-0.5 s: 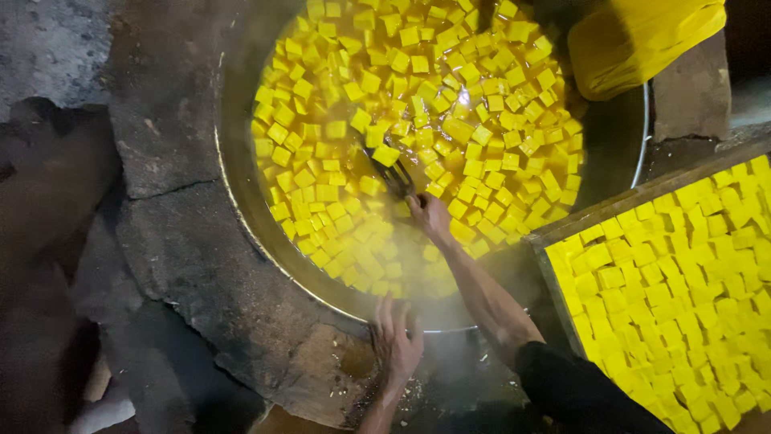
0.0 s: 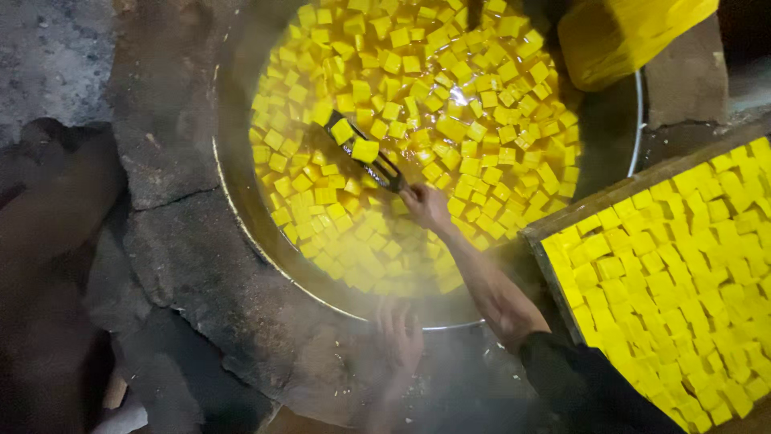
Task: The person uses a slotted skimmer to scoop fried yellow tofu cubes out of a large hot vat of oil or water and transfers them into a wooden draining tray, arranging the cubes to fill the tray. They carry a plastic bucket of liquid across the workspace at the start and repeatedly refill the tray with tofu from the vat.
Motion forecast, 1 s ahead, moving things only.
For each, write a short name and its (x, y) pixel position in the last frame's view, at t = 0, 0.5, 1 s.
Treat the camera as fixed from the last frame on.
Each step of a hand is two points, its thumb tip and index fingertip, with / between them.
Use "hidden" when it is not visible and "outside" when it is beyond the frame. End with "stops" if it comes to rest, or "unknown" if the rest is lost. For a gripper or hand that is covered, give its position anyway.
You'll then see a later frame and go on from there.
dark slotted skimmer: (372, 160) (419, 185) (387, 166)
small bunch of yellow tofu cubes: (355, 141) (421, 184) (375, 151)
left hand: (416, 317)/(406, 301) (416, 321)/(412, 317) (414, 323)/(404, 308)
right hand: (398, 191)/(406, 191) (433, 215)/(448, 218) (399, 180)/(410, 181)

